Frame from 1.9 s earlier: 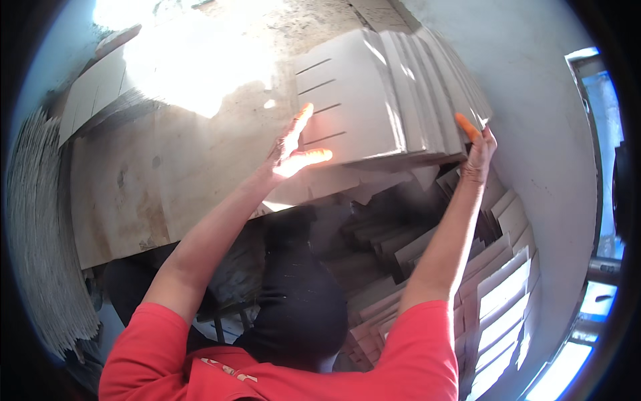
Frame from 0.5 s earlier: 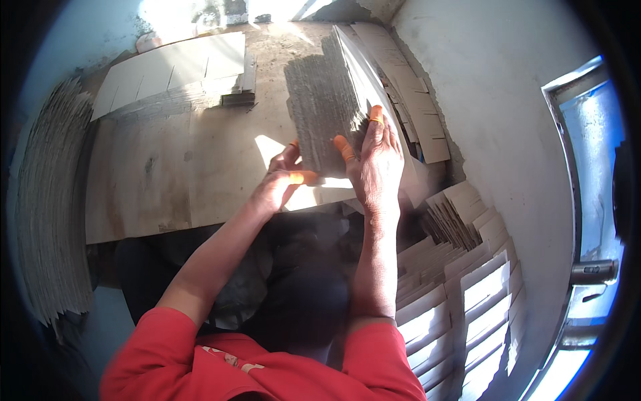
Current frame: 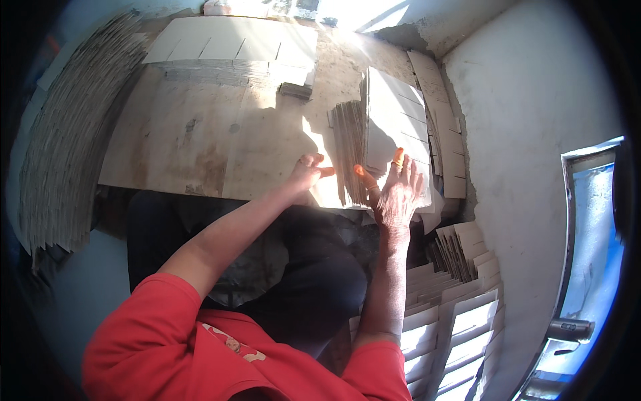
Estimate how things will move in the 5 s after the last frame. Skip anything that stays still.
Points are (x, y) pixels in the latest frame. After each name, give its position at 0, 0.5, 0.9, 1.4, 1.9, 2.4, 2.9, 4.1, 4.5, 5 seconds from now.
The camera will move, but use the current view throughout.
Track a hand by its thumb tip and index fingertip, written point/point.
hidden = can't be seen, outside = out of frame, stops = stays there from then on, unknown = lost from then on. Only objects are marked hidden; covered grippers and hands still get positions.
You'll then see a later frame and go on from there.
stack of short slotted cardboard sheets: (381, 138) (380, 139) (391, 143) (394, 159) (370, 163) (282, 102) stops
short slotted cardboard sheet: hidden hidden hidden hidden (408, 151) (419, 113) (412, 74) (336, 63) (338, 56) (316, 66)
long slotted cardboard strip: (232, 42) (232, 42) (232, 42) (232, 42) (232, 42) (232, 42) (240, 39) (218, 84) (207, 119) (214, 142)
left hand: (326, 173)/(322, 157) (348, 145)/(359, 153) (382, 154)/(374, 139) (370, 181)/(373, 171) (344, 171)/(343, 165) (274, 127)/(276, 120) (264, 64)/(266, 50) (258, 94)/(262, 85) (263, 145)/(263, 140) (244, 52)/(247, 39)
right hand: (357, 173)/(405, 151) (386, 154)/(417, 151) (436, 160)/(442, 158) (391, 182)/(430, 175) (368, 172)/(399, 174) (427, 165)/(428, 188) (397, 139)/(398, 129) (328, 104)/(328, 116) (318, 106)/(316, 111) (296, 107)/(297, 113)

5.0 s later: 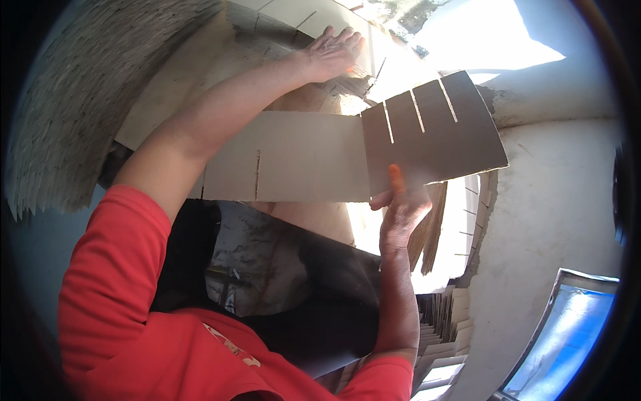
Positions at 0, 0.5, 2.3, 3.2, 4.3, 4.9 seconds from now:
short slotted cardboard sheet: (433, 135) (437, 138) (432, 140) (443, 149) (439, 147) (437, 141)
long slotted cardboard strip: (285, 157) (290, 158) (293, 199) (303, 203) (309, 204) (310, 205)
long slotted cardboard strip: (316, 20) (309, 32) (298, 160) (307, 197) stops
long slotted cardboard strip: hidden hidden (303, 44) (304, 125) (313, 151) (313, 151)
long slotted cardboard strip: hidden hidden hidden (338, 41) (332, 36) (322, 31)
left hand: (344, 59)/(352, 45) (347, 70)/(350, 65) (355, 89)/(362, 80) (374, 184)/(381, 156) (345, 74)/(349, 70) (372, 69)/(382, 63)
right hand: (396, 168)/(390, 170) (398, 168)/(394, 173) (406, 171)/(405, 169) (422, 179)/(423, 176) (415, 182)/(417, 176) (412, 185)/(418, 172)

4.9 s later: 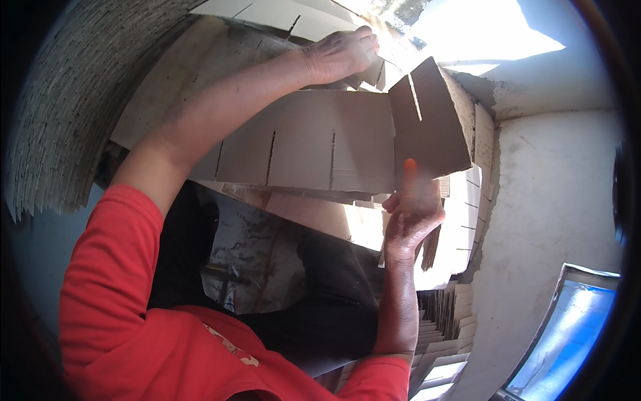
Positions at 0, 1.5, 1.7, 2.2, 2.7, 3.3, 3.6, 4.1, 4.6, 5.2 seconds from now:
short slotted cardboard sheet: (429, 125) (460, 106) (453, 109) (387, 177) (389, 190) (387, 193) (387, 195) hidden hidden hidden
long slotted cardboard strip: (298, 198) (231, 251) (241, 243) (272, 193) (279, 186) (285, 186) (282, 186) (295, 194) (296, 205) (267, 196)
long slotted cardboard strip: (295, 190) (240, 229) (250, 223) (280, 155) (282, 150) (290, 154) (288, 153) (284, 148) (271, 141) (285, 170)
long slotted cardboard strip: (298, 142) (245, 183) (254, 176) (309, 120) (288, 127) (296, 133) (292, 141) (276, 125) (259, 120) (217, 115)
long slotted cardboard strip: (306, 20) (201, 21) (203, 31) (310, 98) (290, 102) (303, 111) (296, 117) (262, 97) (247, 96) (239, 88)
short slotted cardboard sheet: hidden hidden hidden (462, 251) (462, 251) (462, 251) (464, 246) (453, 317) (373, 352) (317, 324)
left hand: (361, 56)/(371, 50) (336, 78)/(348, 74) (339, 92)/(350, 89) (273, 115)/(287, 89) (241, 104)/(230, 92) (272, 104)/(291, 62) (237, 147)/(254, 106) (268, 193)/(278, 180) (269, 206)/(274, 196) (266, 157)/(271, 150)
right hand: (407, 175)/(413, 161) (428, 168)/(495, 93) (424, 166)/(478, 100) (391, 142)/(408, 114) (400, 231)/(412, 191) (428, 226)/(457, 235) (438, 225)/(441, 245) (484, 251)/(527, 204) (439, 243)/(484, 188) (411, 228)/(438, 174)

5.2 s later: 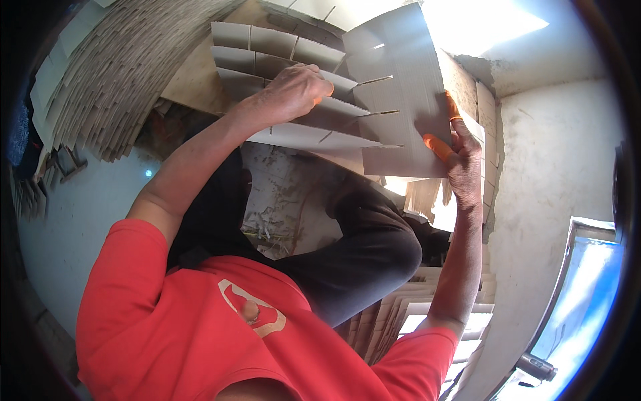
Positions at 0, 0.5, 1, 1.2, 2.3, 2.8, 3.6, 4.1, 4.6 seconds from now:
short slotted cardboard sheet: hidden hidden hidden hidden (409, 144) (408, 138) (404, 171) (397, 171) (410, 131)
long slotted cardboard strip: (311, 138) (301, 138) (300, 130) (298, 129) (333, 136) (324, 132) (312, 133) (305, 133) (304, 131)
long slotted cardboard strip: (325, 116) (299, 108) (300, 100) (297, 98) (336, 110) (329, 105) (294, 91) (285, 87) (304, 97)
long slotted cardboard strip: (275, 68) (302, 82) (304, 74) (302, 71) (331, 81) (325, 79) (280, 64) (271, 62) (299, 69)
long slotted cardboard strip: (295, 48) (256, 43) (262, 35) (260, 34) (332, 56) (322, 53) (274, 37) (264, 38) (294, 45)
short slotted cardboard sheet: (399, 95) (370, 88) (367, 79) (367, 82) (374, 111) (367, 111) (343, 164) (332, 156) (346, 88)
short slotted cardboard sheet: hidden (469, 154) (469, 154) (469, 154) (469, 154) (467, 150) (335, 63) (301, 68) (300, 82)
left hand: (315, 99)/(320, 93) (311, 50)/(305, 44) (314, 48)/(309, 42) (316, 47)/(311, 41) (316, 121)/(326, 99) (297, 115)/(302, 90) (285, 120)/(293, 112) (290, 117)/(289, 117) (292, 114)/(297, 105)
right hand: (431, 139)/(443, 97) (397, 130)/(404, 88) (393, 135)/(398, 79) (392, 134)/(397, 77) (451, 170)/(475, 170) (457, 176)/(460, 181) (402, 99)/(421, 56) (357, 110)/(361, 56) (331, 129)/(338, 83)

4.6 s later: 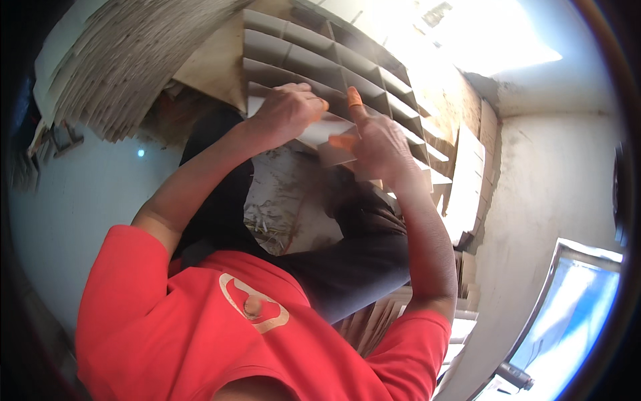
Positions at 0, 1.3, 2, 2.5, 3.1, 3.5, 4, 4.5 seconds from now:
short slotted cardboard sheet: (423, 145) (406, 182) (386, 185) (396, 163) (409, 135) (393, 159) hidden hidden
long slotted cardboard strip: (320, 132) (303, 119) (286, 123) (280, 121) (286, 115) (335, 124) hidden hidden
long slotted cardboard strip: (325, 98) (307, 89) (275, 68) (277, 72) (324, 91) (340, 97) hidden hidden
long slotted cardboard strip: (325, 70) (306, 62) (268, 43) (269, 45) (319, 64) (346, 79) hidden hidden
long slotted cardboard strip: (325, 46) (306, 39) (260, 21) (259, 20) (311, 38) (353, 61) hidden hidden
short slotted cardboard sheet: (387, 105) (378, 126) (368, 167) (360, 171) (384, 112) (357, 120) hidden hidden
short slotted cardboard sheet: (342, 90) (339, 98) (320, 151) (314, 153) (332, 80) (321, 94) hidden hidden
short slotted cardboard sheet: (467, 180) (449, 82) (332, 47) (307, 57) (301, 70) (275, 72) hidden hidden
left hand: (314, 115)/(321, 107) (273, 107)/(277, 82) (271, 101)/(280, 93) (276, 98)/(283, 92) (283, 101)/(286, 89) (289, 74)/(322, 32) (299, 63)/(322, 48) (361, 153)/(396, 142)
right hand: (351, 135)/(363, 91) (481, 139)/(501, 118) (393, 95)/(389, 62) (342, 96)/(345, 52) (308, 124)/(317, 82) (388, 90)/(412, 85) (357, 123)/(375, 90) (443, 372)/(459, 365)

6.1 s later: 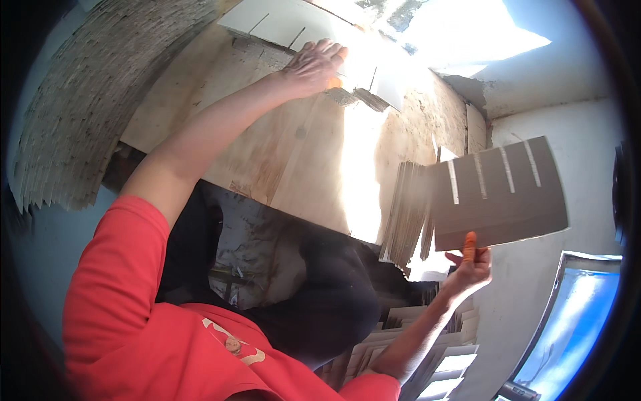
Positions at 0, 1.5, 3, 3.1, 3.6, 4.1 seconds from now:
short slotted cardboard sheet: (498, 195) (440, 133) (427, 121) (422, 123) (416, 124) (416, 125)
long slotted cardboard strip: (316, 35) (287, 88) (257, 139) (258, 142) (281, 196) (278, 194)
long slotted cardboard strip: hidden (320, 40) (285, 102) (279, 122) (300, 140) (301, 142)
long slotted cardboard strip: hidden hidden (319, 39) (319, 39) (312, 38) (306, 49)
left hand: (337, 74)/(344, 51) (334, 135)/(345, 127) (327, 160)/(334, 151) (326, 169)/(334, 160) (336, 68)/(338, 60) (347, 88)/(358, 78)
right hand: (475, 234)/(470, 241) (409, 166)/(404, 165) (389, 153)/(388, 160) (388, 154)/(387, 162) (382, 175)/(377, 174) (382, 167)/(380, 165)

